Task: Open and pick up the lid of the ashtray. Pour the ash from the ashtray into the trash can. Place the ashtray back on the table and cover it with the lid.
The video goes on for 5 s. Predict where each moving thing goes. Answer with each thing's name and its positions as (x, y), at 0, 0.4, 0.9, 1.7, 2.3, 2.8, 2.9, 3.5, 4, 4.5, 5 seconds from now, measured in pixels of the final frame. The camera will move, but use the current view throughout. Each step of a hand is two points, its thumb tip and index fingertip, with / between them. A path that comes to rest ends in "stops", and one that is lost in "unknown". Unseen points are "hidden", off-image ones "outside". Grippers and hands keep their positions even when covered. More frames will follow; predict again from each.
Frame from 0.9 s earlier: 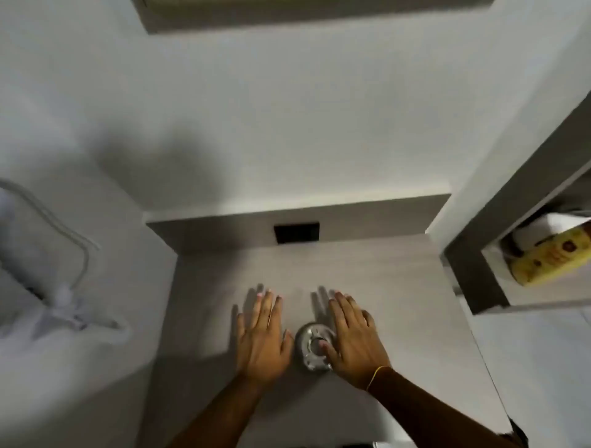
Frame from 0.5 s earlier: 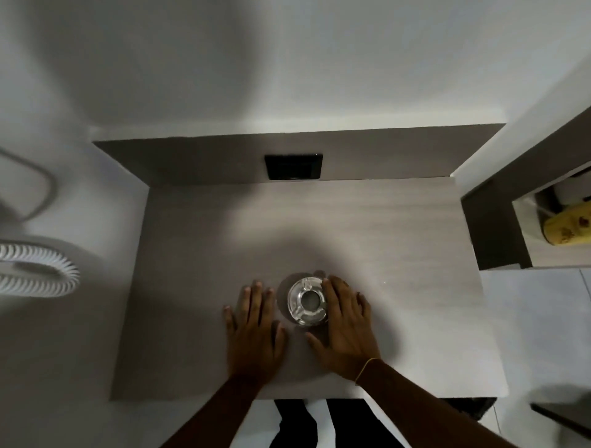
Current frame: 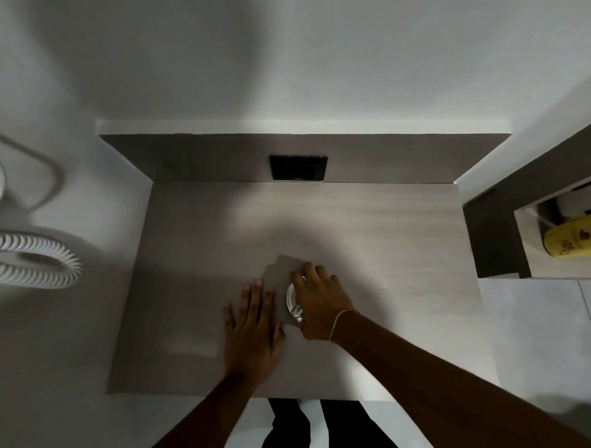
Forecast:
metal ashtray lid with center hole: (303, 301) (329, 294) (358, 295) (366, 297) (372, 298) stops
round metal ashtray bowl: hidden (309, 298) (309, 298) (434, 299) (564, 439) (482, 389) (480, 386) (471, 383) (485, 407) (559, 411) (331, 291)
left hand: (278, 325)/(267, 292) (279, 326)/(268, 291) (277, 324)/(267, 291) (386, 296)/(393, 263) outside (404, 420)/(429, 414) (403, 418)/(428, 412) (403, 414)/(429, 405) (431, 431)/(465, 416) (486, 442)/(541, 417) (314, 319)/(305, 276)
right hand: (305, 330)/(296, 277) (324, 320)/(327, 265) (346, 311)/(356, 266) (449, 316)/(459, 297) (562, 446)/outside (474, 395)/(477, 368) (472, 393)/(473, 366) (466, 393)/(464, 369) (484, 413)/(503, 405) (570, 436)/(588, 431) (351, 294)/(348, 276)

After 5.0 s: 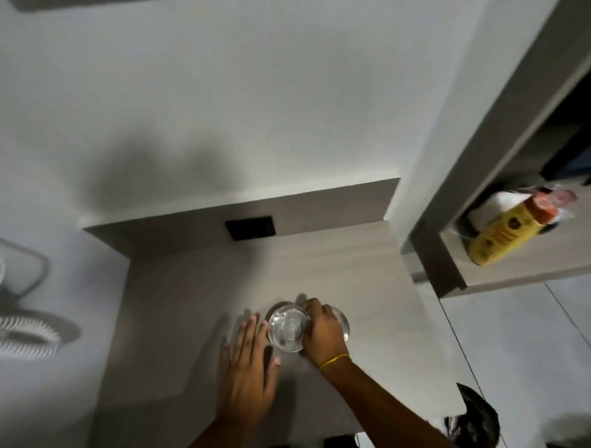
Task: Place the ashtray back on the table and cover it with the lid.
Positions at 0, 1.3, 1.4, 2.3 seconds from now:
metal ashtray lid with center hole: (338, 325) (270, 332) (263, 336) (266, 333)
round metal ashtray bowl: (289, 328) (256, 334) hidden hidden
left hand: (276, 357)/(263, 318) (263, 373)/(245, 344) (260, 373)/(245, 345) (257, 380)/(242, 356)
right hand: (307, 328)/(303, 312) (261, 355)/(266, 310) (255, 358)/(256, 312) (249, 361)/(253, 310)

